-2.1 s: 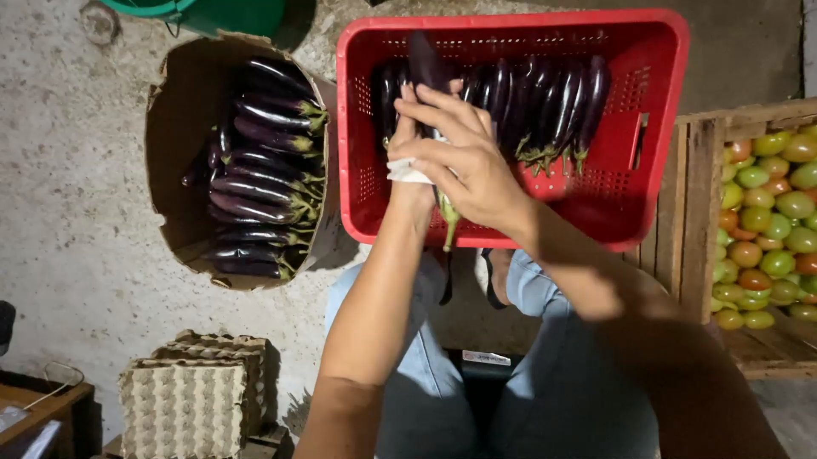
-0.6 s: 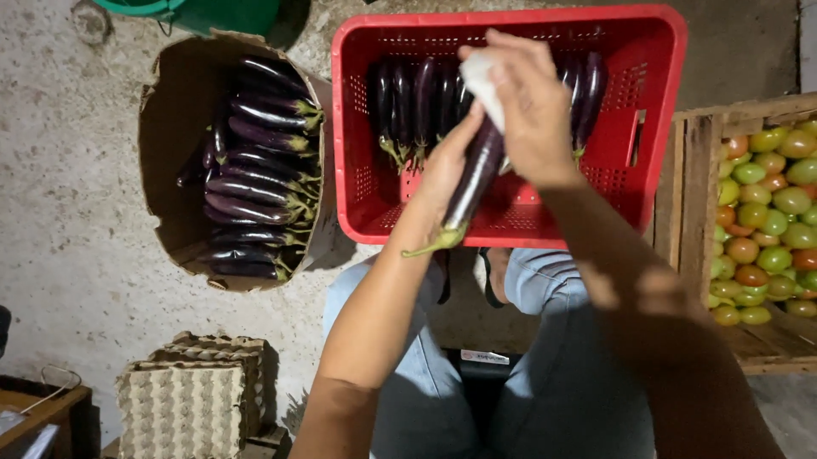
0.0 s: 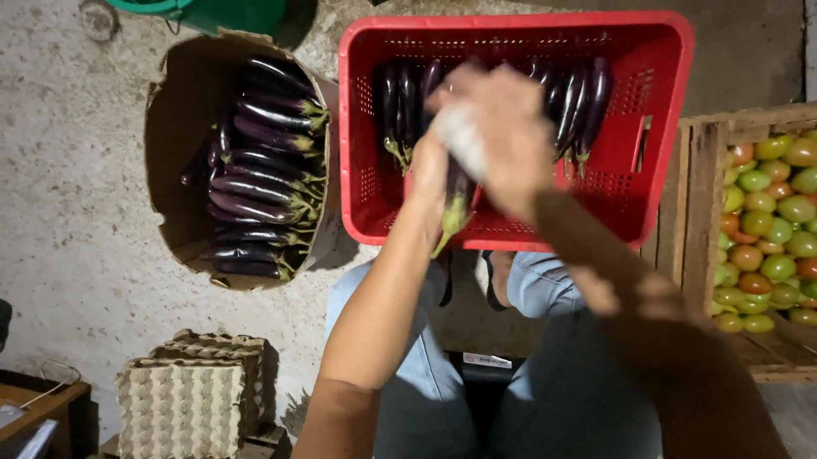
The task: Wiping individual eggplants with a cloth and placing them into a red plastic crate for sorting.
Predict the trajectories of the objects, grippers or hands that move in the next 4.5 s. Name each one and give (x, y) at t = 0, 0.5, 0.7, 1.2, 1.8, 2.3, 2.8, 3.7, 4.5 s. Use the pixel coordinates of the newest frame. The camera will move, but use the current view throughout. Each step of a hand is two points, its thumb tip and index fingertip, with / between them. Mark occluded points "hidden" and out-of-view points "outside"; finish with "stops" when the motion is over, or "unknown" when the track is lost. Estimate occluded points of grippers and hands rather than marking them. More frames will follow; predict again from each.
slender purple eggplant: (461, 159) (485, 162) (516, 150) (488, 109) (398, 111) (399, 108) (475, 122) (470, 146) (434, 96)
white wiping cloth: (460, 138) (489, 95) (533, 83) (510, 106) (425, 105) (412, 155) (519, 66) (488, 96) hidden
left hand: (466, 99)/(499, 104) (489, 116)/(502, 96) (516, 124)/(528, 91) (503, 109)/(472, 51) (384, 82)/(366, 53) (362, 77)/(416, 75) (483, 98)/(487, 71) (480, 105)/(507, 102) (423, 85)/(448, 57)
right hand: (454, 120)/(442, 97) (503, 78)/(479, 58) (547, 48)/(524, 54) (521, 75)/(487, 71) (441, 121)/(431, 99) (419, 150)/(425, 138) (529, 44)/(530, 52) (509, 77)/(506, 64) (459, 103)/(477, 64)

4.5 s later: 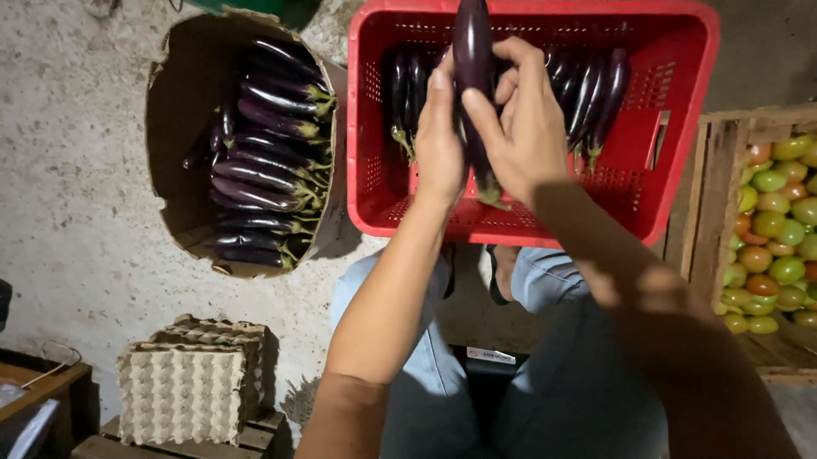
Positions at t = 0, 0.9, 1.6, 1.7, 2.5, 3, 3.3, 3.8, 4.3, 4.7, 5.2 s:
slender purple eggplant: (475, 92) (616, 57) (454, 131) (451, 138) (493, 81) (485, 83) (442, 92) stops
white wiping cloth: hidden (573, 92) (385, 68) (372, 72) (361, 58) (386, 57) (402, 53) (488, 97) (468, 69) (434, 88) (461, 74)
left hand: (437, 75)/(463, 46) (530, 130)/(546, 86) (379, 72)/(375, 47) (369, 80)/(351, 52) (363, 68)/(330, 42) (375, 60)/(366, 36) (382, 59)/(380, 48) (459, 81)/(466, 84) (454, 72)/(451, 62) (308, 82)/(301, 66) (254, 203)/(248, 203)
right hand: (474, 96)/(495, 54) (676, 16)/(618, 33) (464, 106)/(453, 137) (451, 117)/(445, 146) (480, 97)/(503, 83) (479, 91)/(504, 66) (505, 48)/(499, 65) (497, 89)/(508, 80) (479, 66)/(473, 41) (428, 88)/(433, 59) (463, 86)/(461, 68)

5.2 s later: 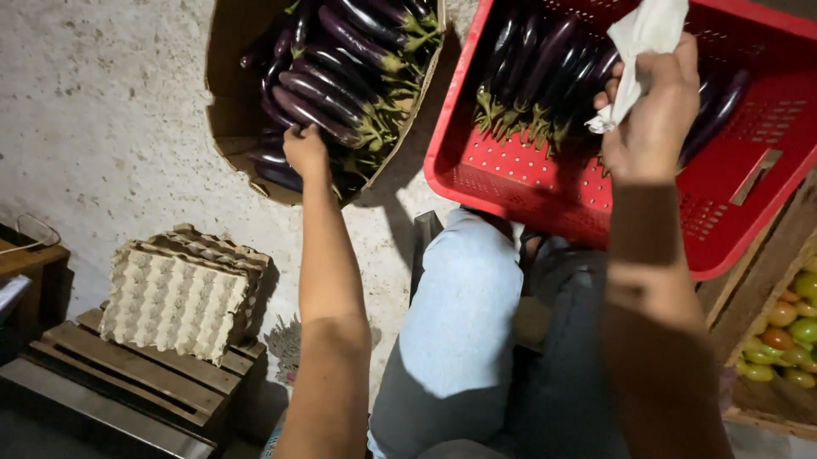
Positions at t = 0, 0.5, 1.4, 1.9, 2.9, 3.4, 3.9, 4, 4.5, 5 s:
white wiping cloth: (642, 51) (517, 102) (483, 140) (618, 202) outside outside (793, 456) outside outside (769, 442)
thick purple eggplant: (303, 120) (303, 114) (255, 143) (308, 157) outside outside outside outside outside outside
left hand: (307, 127)/(299, 125) (323, 112)/(295, 125) (288, 146)/(254, 151) (325, 146)/(306, 137) (676, 377)/(689, 350) (641, 402)/(662, 366) (641, 443)/(663, 403) outside/(680, 430) (600, 394)/(622, 401) (632, 434)/(653, 429)
right hand: (639, 65)/(645, 44) (528, 91)/(526, 101) (470, 131)/(467, 125) (621, 183)/(616, 169) outside outside outside outside outside (796, 446)/(797, 424)

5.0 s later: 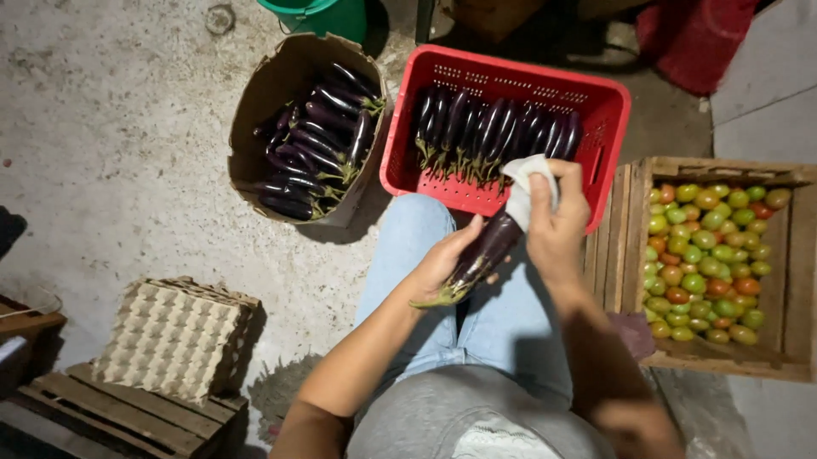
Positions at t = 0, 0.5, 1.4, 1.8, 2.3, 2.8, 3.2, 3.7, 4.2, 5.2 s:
white wiping cloth: (529, 185) (465, 277) (549, 181) (461, 272) (527, 191) (449, 288) (500, 226) (538, 184) (451, 284) (525, 229)
thick purple eggplant: (489, 249) (505, 215) (497, 244) (483, 219) (499, 267) (483, 226) (489, 266) (496, 262) (479, 235) (481, 240)
left hand: (484, 221)/(505, 234) (491, 207)/(504, 208) (490, 223)/(508, 214) (480, 215)/(495, 193) (504, 250)/(509, 217) (476, 246)/(473, 212) (492, 233)/(510, 219) (494, 240)/(513, 219) (456, 226)/(471, 209) (471, 220)/(485, 230)
right hand: (535, 179)/(533, 170) (474, 276)/(471, 265) (571, 155)/(560, 146) (473, 258)/(455, 246) (544, 171)/(530, 165) (457, 286)/(445, 270) (507, 204)/(493, 194) (559, 167)/(550, 165) (461, 269)/(448, 256) (539, 210)/(536, 205)

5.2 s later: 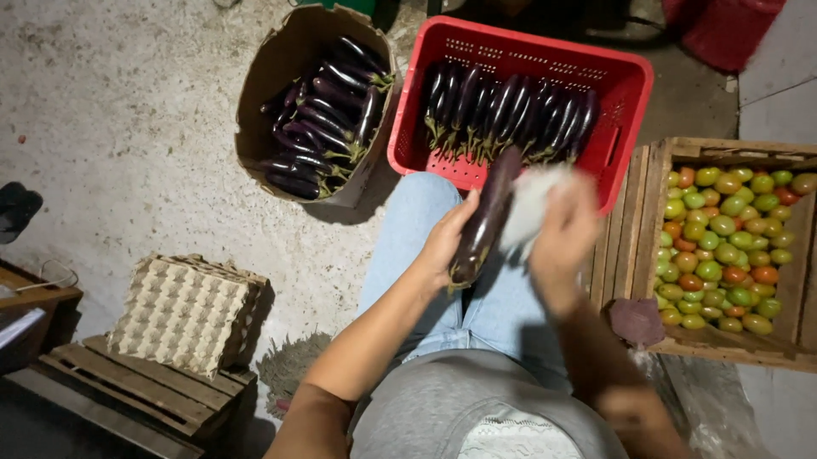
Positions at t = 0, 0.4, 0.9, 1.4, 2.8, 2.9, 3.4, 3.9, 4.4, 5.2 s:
white wiping cloth: (532, 204) (466, 235) (539, 154) (451, 256) (477, 172) (494, 151) (441, 270) (511, 159) (443, 279) (515, 151)
thick purple eggplant: (486, 217) (482, 219) (488, 222) (485, 207) (467, 231) (472, 229) (480, 204) (481, 235) (477, 209) (482, 227)
left hand: (477, 196)/(492, 206) (475, 220)/(486, 193) (480, 207)/(499, 192) (467, 202)/(491, 203) (463, 204)/(476, 205) (463, 199)/(481, 202) (459, 205)/(486, 208) (470, 209)/(497, 216) (463, 195)/(481, 199) (469, 200)/(503, 219)
right hand: (547, 184)/(544, 179) (482, 211)/(464, 202) (552, 139)/(536, 150) (463, 229)/(446, 213) (494, 155)/(482, 155) (509, 140)/(498, 139) (448, 248)/(431, 240) (533, 136)/(516, 134) (451, 250)/(436, 242) (532, 124)/(516, 128)

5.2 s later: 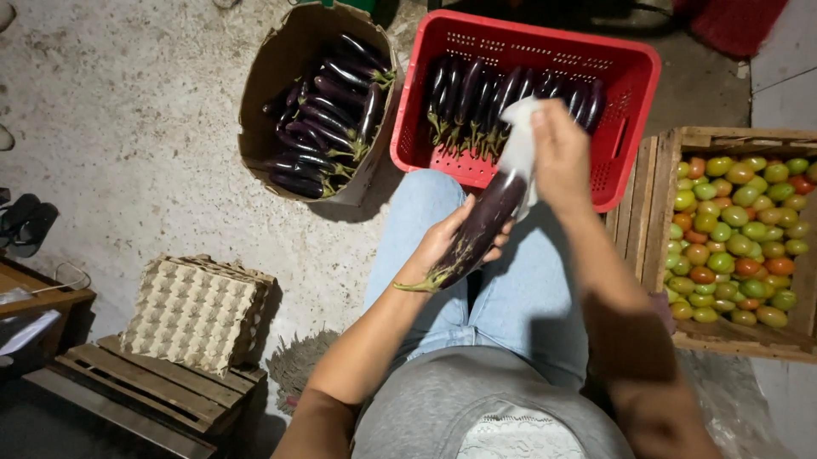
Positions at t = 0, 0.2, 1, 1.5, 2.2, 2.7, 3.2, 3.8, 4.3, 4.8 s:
white wiping cloth: (520, 145) (558, 139) (489, 168) (473, 224) (509, 136) (436, 274) (485, 207) (509, 173) (474, 257) (471, 227)
thick purple eggplant: (486, 223) (480, 205) (480, 228) (478, 205) (489, 219) (483, 201) (479, 233) (489, 240) (482, 212) (473, 235)
left hand: (473, 195)/(508, 214) (465, 182)/(499, 196) (473, 199)/(495, 197) (451, 179)/(481, 170) (480, 207)/(493, 189) (467, 201)/(489, 206) (467, 196)/(488, 194) (485, 219)/(505, 205) (460, 207)/(476, 204) (461, 217)/(468, 215)
right hand: (536, 117)/(520, 121) (600, 121)/(590, 109) (505, 156)/(491, 157) (496, 195)/(477, 180) (529, 130)/(507, 103) (441, 276)/(420, 253) (499, 173)/(470, 163) (510, 140)/(496, 160) (492, 214)/(477, 227) (478, 186)/(478, 191)

